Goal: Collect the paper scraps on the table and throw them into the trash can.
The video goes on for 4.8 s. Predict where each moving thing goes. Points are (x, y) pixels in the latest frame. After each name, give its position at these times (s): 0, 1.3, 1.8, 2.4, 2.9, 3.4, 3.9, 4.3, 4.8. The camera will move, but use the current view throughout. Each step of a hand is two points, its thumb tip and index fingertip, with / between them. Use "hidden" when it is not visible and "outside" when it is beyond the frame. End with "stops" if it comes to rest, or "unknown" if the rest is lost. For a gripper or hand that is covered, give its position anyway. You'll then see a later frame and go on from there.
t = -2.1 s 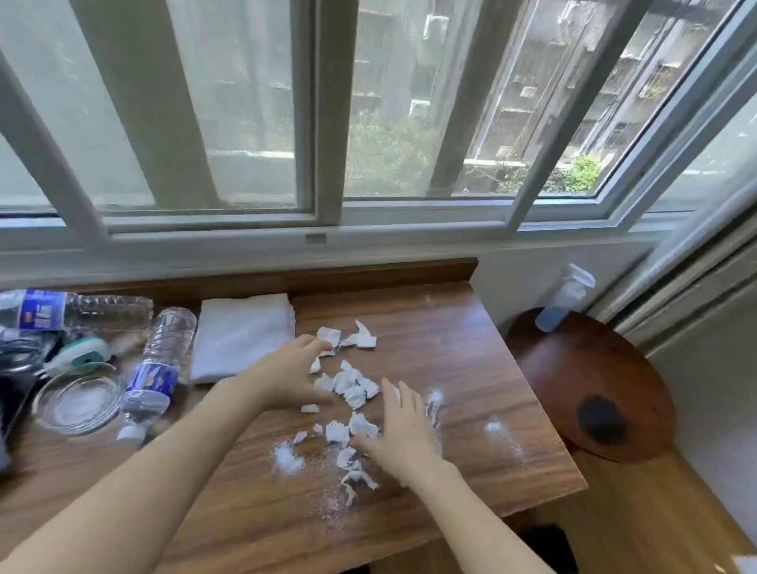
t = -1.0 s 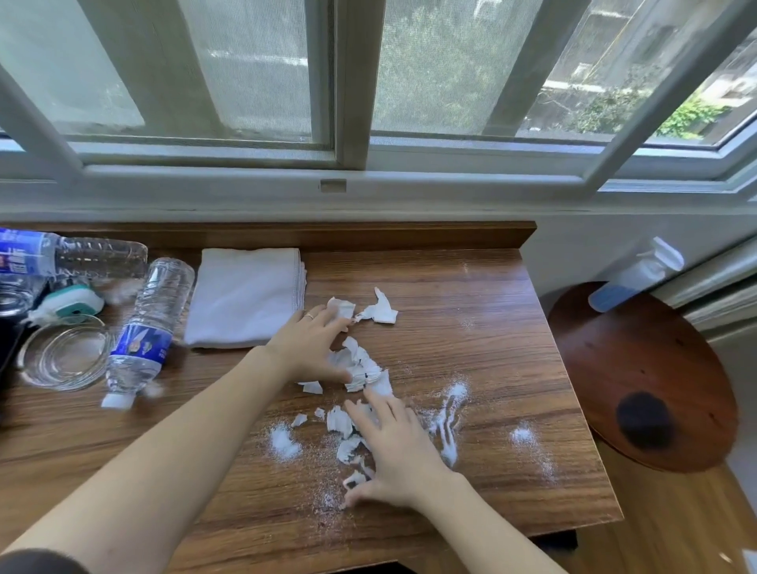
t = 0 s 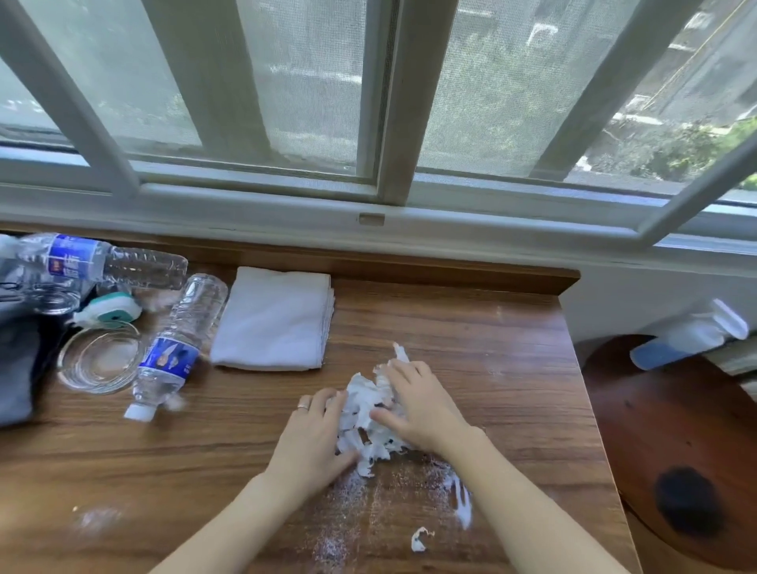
large bunch of white paper scraps: (369, 414) (378, 427) (376, 415) (363, 410) (367, 404) (376, 412) (391, 396) (458, 382) (568, 449)
left hand: (357, 452)/(343, 398) (358, 448)/(357, 386) (365, 463)/(363, 401) (341, 436)/(345, 419) (363, 449)/(366, 375) (368, 455)/(378, 399) (379, 418)/(394, 399) (443, 408)/(455, 390) (534, 468)/(576, 462)
right hand: (372, 407)/(384, 360) (381, 447)/(395, 406) (358, 459)/(377, 384) (342, 462)/(361, 374) (347, 431)/(373, 385) (361, 428)/(385, 388) (388, 393)/(403, 395) (450, 378)/(451, 382) (551, 438)/(550, 436)

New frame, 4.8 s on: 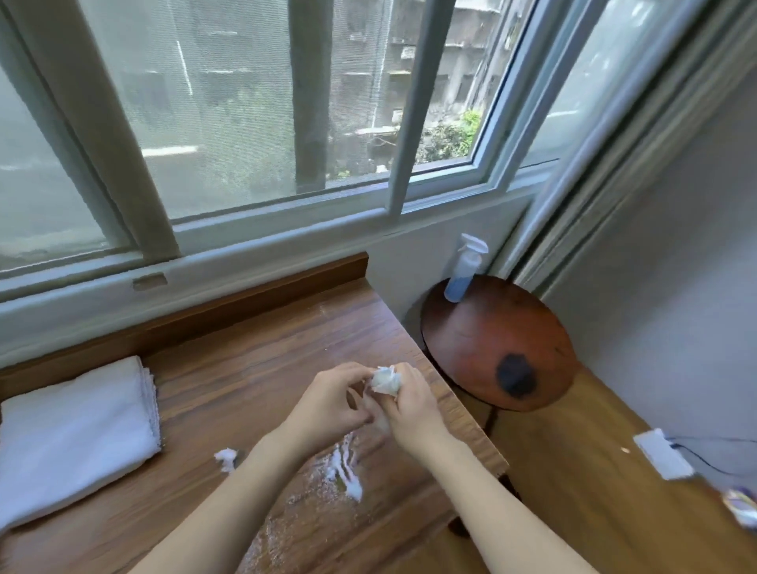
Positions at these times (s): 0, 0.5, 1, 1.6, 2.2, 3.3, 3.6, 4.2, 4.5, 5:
large bunch of white paper scraps: (384, 381) (557, 429) (565, 469) (504, 492) (548, 461) hidden hidden hidden hidden hidden
left hand: (369, 410)/(390, 386) (552, 461)/(562, 433) (561, 479)/(570, 471) (501, 511)/(499, 486) (542, 455)/(534, 438) (254, 452)/(241, 407) (169, 498)/(152, 449) outside outside outside
right hand: (367, 380)/(381, 381) (538, 424)/(541, 429) (551, 473)/(554, 482) (502, 491)/(501, 501) (547, 449)/(547, 442) (271, 446)/(274, 411) (220, 470)/(219, 436) (25, 557)/(33, 550) outside outside

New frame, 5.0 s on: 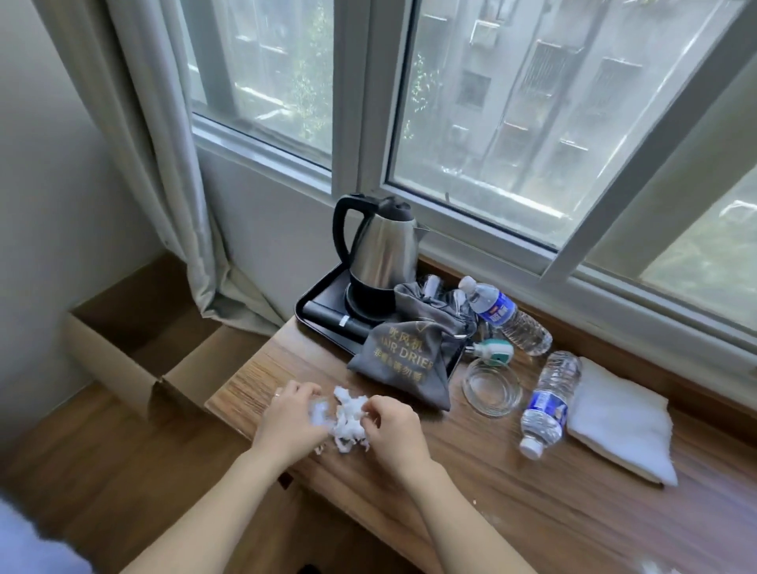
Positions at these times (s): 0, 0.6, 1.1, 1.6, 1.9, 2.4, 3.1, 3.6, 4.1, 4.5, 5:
small bunch of white paper scraps: (348, 420) (349, 415) (363, 421) (368, 423) (369, 422) (397, 401) (525, 438) outside outside outside outside
left hand: (327, 423)/(324, 390) (333, 418)/(339, 394) (355, 415)/(363, 407) (358, 411)/(356, 406) (350, 412)/(357, 409) (360, 399)/(372, 385) (498, 453)/(508, 426) outside outside outside outside
right hand: (365, 417)/(363, 414) (336, 449)/(356, 385) (354, 420)/(360, 411) (340, 445)/(359, 398) (362, 416)/(366, 416) (389, 397)/(389, 397) (518, 434)/(521, 433) outside outside outside outside

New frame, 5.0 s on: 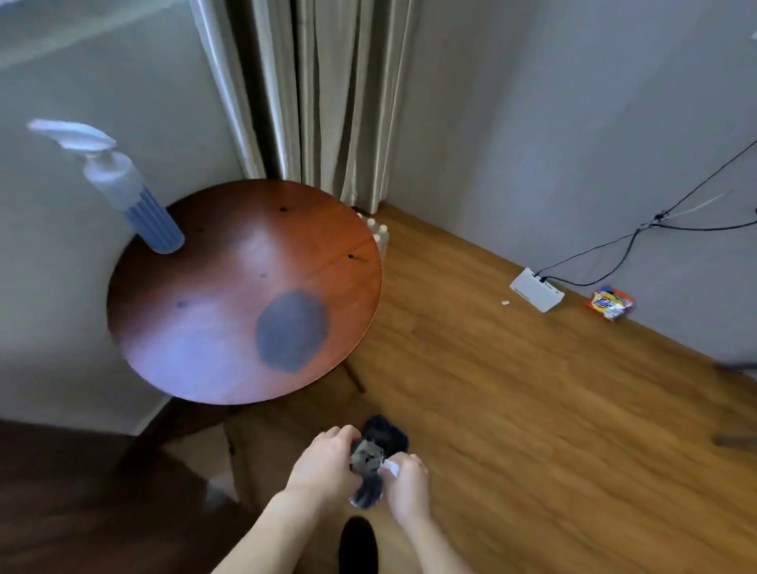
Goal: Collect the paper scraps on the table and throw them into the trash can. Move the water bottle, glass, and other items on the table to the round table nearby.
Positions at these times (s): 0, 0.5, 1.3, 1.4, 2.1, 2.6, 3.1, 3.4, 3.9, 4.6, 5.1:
small bunch of white paper scraps: (390, 467) (373, 455) hidden hidden hidden hidden hidden hidden hidden hidden hidden
left hand: (355, 472)/(361, 434) (360, 455)/(357, 432) (365, 399)/(362, 370) (349, 390)/(347, 354) unknown
right hand: (382, 469)/(383, 470) (366, 450)/(375, 448) (366, 388)/(379, 370) (353, 376)/(366, 353) unknown

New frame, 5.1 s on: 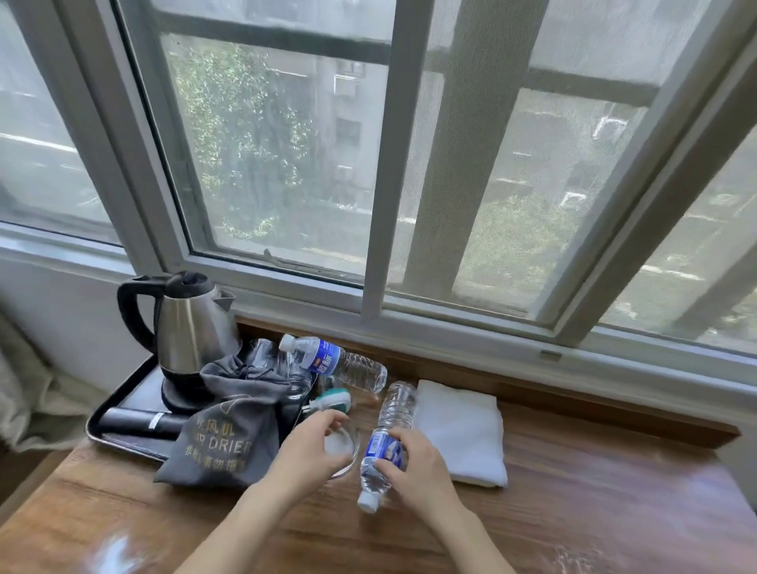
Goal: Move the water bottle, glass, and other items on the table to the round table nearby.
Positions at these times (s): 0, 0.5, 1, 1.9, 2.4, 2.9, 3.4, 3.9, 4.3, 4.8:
water bottle with blue label: (336, 362) (336, 362) (339, 364) (370, 363) (386, 367) (459, 396) (710, 548) outside outside outside
water bottle with blue label: (387, 441) (387, 441) (387, 441) (398, 398) (425, 393) (510, 425) outside outside outside outside
left hand: (347, 454)/(348, 421) (338, 369)/(295, 355) (337, 336)/(312, 349) (383, 364)/(369, 331) (404, 375)/(387, 328) (478, 415)/(475, 359) outside outside outside outside
right hand: (377, 459)/(385, 430) (390, 457)/(377, 410) (404, 466)/(373, 440) (388, 414)/(401, 381) (409, 392)/(431, 376) (489, 424)/(520, 416) outside outside outside outside

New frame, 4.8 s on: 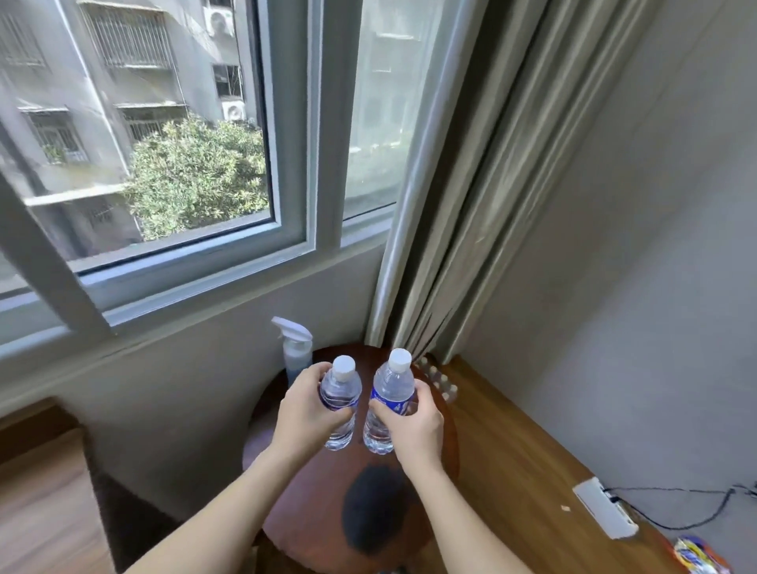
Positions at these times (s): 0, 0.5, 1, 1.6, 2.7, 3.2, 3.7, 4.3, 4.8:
water bottle with blue label: (339, 402) (355, 359) (351, 359) (350, 362) (350, 362) hidden hidden hidden hidden
water bottle with blue label: (389, 401) (388, 360) (382, 355) (380, 361) (380, 361) hidden hidden hidden hidden
left hand: (352, 410)/(340, 372) (365, 360)/(357, 338) (359, 364)/(351, 338) (361, 361)/(330, 332) outside unknown
right hand: (371, 402)/(400, 380) (377, 361)/(394, 349) (372, 365)/(386, 344) (369, 373)/(400, 356) outside unknown

